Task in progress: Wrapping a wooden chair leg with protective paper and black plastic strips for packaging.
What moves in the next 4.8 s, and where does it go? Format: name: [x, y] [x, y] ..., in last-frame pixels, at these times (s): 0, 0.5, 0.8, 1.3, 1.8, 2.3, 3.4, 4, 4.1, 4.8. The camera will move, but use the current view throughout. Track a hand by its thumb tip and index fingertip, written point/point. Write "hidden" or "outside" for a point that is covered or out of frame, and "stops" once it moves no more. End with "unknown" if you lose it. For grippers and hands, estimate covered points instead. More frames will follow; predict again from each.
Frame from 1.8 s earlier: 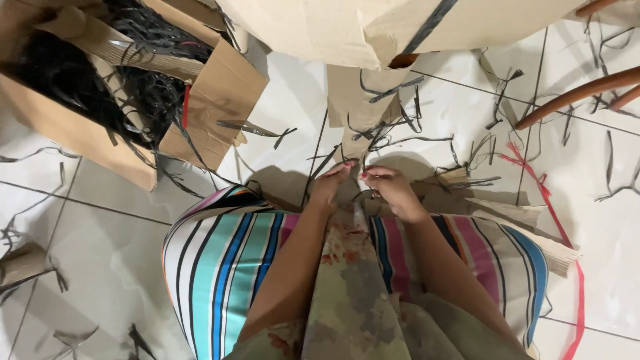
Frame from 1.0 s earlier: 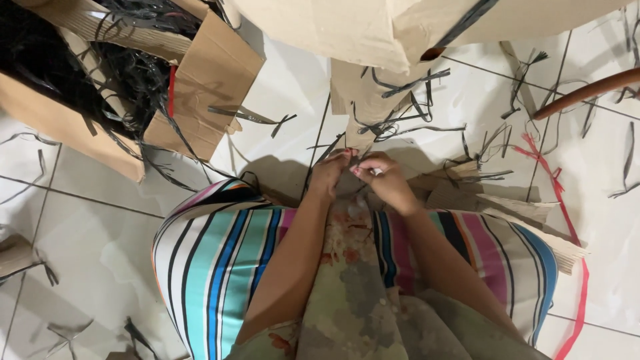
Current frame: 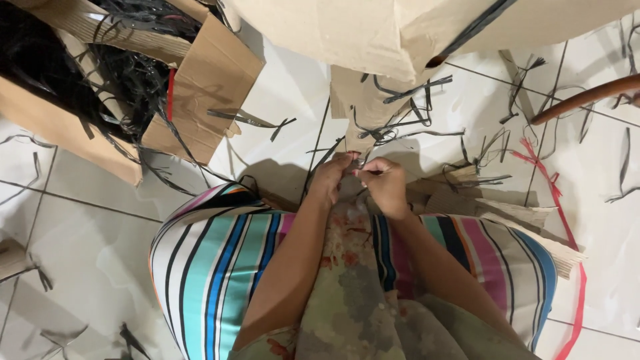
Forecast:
left hand: [352, 150]/[346, 151] [351, 161]/[357, 169] [351, 167]/[351, 172] [355, 171]/[355, 163] [329, 161]/[335, 165] [335, 154]/[346, 154] [362, 158]/[358, 162] stops
right hand: [358, 171]/[360, 169] [356, 167]/[361, 159] [362, 162]/[367, 155] [363, 170]/[361, 163] [370, 172]/[369, 167] [364, 181]/[364, 180] [376, 176]/[364, 179] [372, 163]/[370, 155] [372, 159]/[374, 154] [365, 166]/[369, 163]

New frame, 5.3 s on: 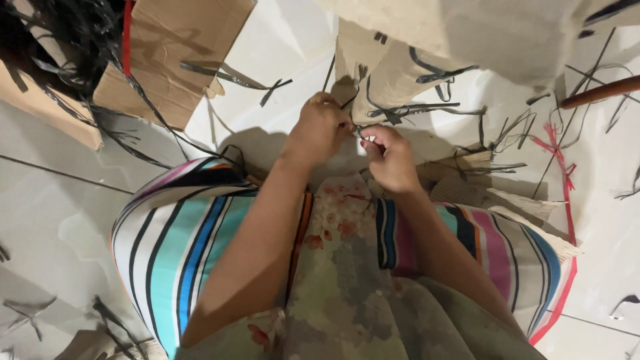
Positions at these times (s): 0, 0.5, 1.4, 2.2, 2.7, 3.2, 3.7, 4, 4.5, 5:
black plastic strip: [359, 130] [370, 130] [365, 129] [362, 131] [362, 130] [359, 129] [360, 129] [359, 130] [367, 131] [364, 110]
left hand: [348, 129]/[348, 129] [358, 130]/[353, 129] [365, 131]/[359, 125] [361, 132]/[349, 134] [357, 133]/[347, 137] [349, 136]/[351, 121] [354, 139]/[357, 132] [353, 138]/[352, 131] [338, 124]/[339, 123] [341, 136]/[338, 118]
right hand: [365, 142]/[360, 135] [390, 140]/[380, 138] [360, 147]/[363, 132] [364, 136]/[361, 135] [365, 138]/[361, 134] [362, 137]/[361, 131] [360, 137]/[359, 133] [360, 139]/[358, 135] [386, 143]/[382, 137] [414, 138]/[406, 116]

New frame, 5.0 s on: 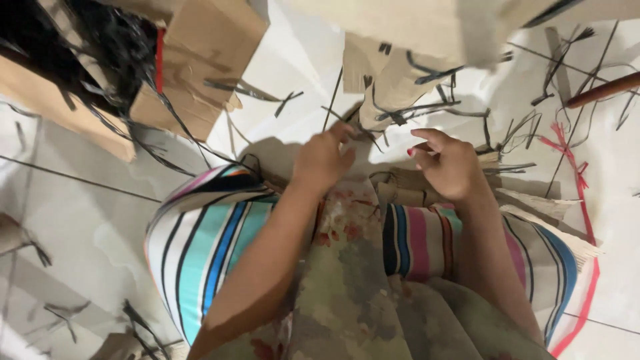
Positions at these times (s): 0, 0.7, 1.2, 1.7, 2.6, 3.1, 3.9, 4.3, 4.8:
wooden chair wrapped in cardboard: [440, 22] outside outside outside outside outside outside outside outside
left hand: [351, 154]/[349, 139] [356, 195]/[375, 192] [359, 188]/[382, 178] [350, 226]/[364, 209] [381, 232]/[403, 222] [341, 217]/[300, 184] [328, 149]/[262, 100] [333, 124]/[262, 65] [335, 129]/[282, 71]
right hand: [420, 155]/[411, 135] [397, 82]/[412, 62] [376, 119]/[364, 127] [374, 181]/[362, 158] [436, 76]/[463, 49] [443, 99]/[470, 78] [447, 135]/[481, 123] [450, 142]/[480, 143] [433, 155]/[459, 123]

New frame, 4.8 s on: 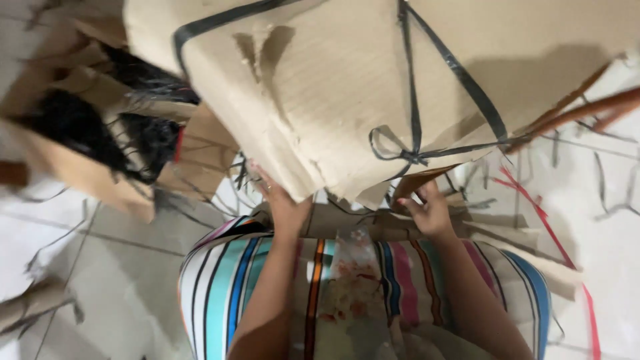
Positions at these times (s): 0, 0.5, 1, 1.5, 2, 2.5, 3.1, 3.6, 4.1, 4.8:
wooden chair wrapped in cardboard: [380, 65] [366, 21] [341, 58] [275, 100] stops
piece of brown corrugated paper: hidden hidden hidden [395, 230] [373, 233] [353, 218] [343, 252] [335, 223] [402, 192] [386, 203]
left hand: [314, 192]/[268, 157] [354, 232]/[344, 189] [359, 245]/[357, 221] [355, 259]/[368, 238] [359, 257]/[372, 248] [362, 242]/[353, 216] [346, 223]/[355, 229] [351, 215]/[348, 197] [356, 211]/[342, 196] [370, 205]/[340, 208]
right hand: [398, 201]/[411, 173] [371, 187]/[387, 166] [342, 190]/[367, 161] [414, 223]/[413, 210] [394, 223]/[394, 225] [378, 200]/[376, 197] [392, 214]/[377, 197] [373, 207]/[372, 200] [360, 204]/[367, 203] [390, 214]/[425, 186]

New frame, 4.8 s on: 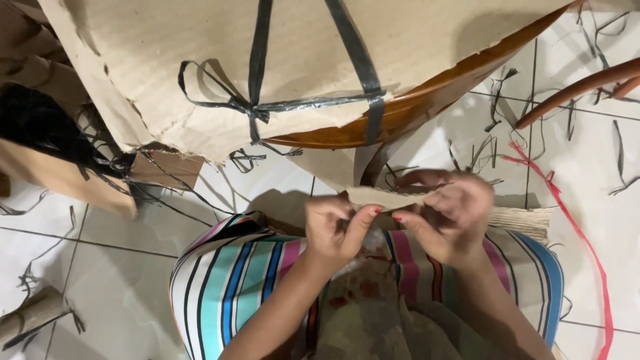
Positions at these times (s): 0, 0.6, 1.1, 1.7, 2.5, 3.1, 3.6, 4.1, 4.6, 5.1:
piece of brown corrugated paper: [395, 197] [396, 189] [385, 167] [383, 167] [376, 175] [380, 180] stops
black plastic strip: hidden hidden hidden hidden [375, 203] [358, 209] [342, 229] [375, 231] [359, 225] [369, 232]
left hand: [376, 209]/[342, 214] [369, 207]/[371, 193] [352, 180]/[330, 184] [349, 178]/[348, 175] [345, 193]/[320, 171] [361, 287]/[355, 290] [354, 264]/[346, 260] [367, 218]/[383, 210] [369, 218]/[379, 218] [369, 231]/[376, 228]
right hand: [398, 215]/[439, 185] [413, 200]/[416, 195] [407, 162]/[431, 149] [382, 177]/[399, 150] [400, 198]/[403, 193] [357, 220]/[357, 222] [358, 222]/[349, 222] [419, 190]/[417, 233] [397, 242]/[402, 250] [425, 260]/[442, 266]

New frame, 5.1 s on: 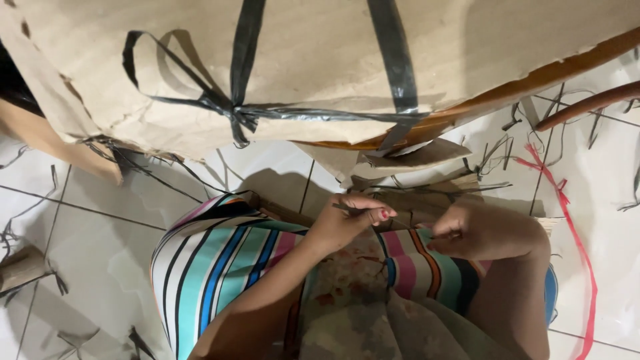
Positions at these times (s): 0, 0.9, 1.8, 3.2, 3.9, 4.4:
black plastic strip: [385, 214] [399, 198] [504, 161] [389, 188] [415, 190] [393, 189]
left hand: [385, 213]/[392, 210] [355, 190]/[363, 186] [348, 169]/[350, 164] [336, 145]/[333, 152] [309, 167]/[316, 167] [345, 209]/[349, 216]
right hand: [439, 249]/[457, 259] [438, 218]/[433, 198] [546, 186]/[559, 176] [451, 136]/[449, 148] [453, 196]/[471, 201] [400, 194]/[397, 166]

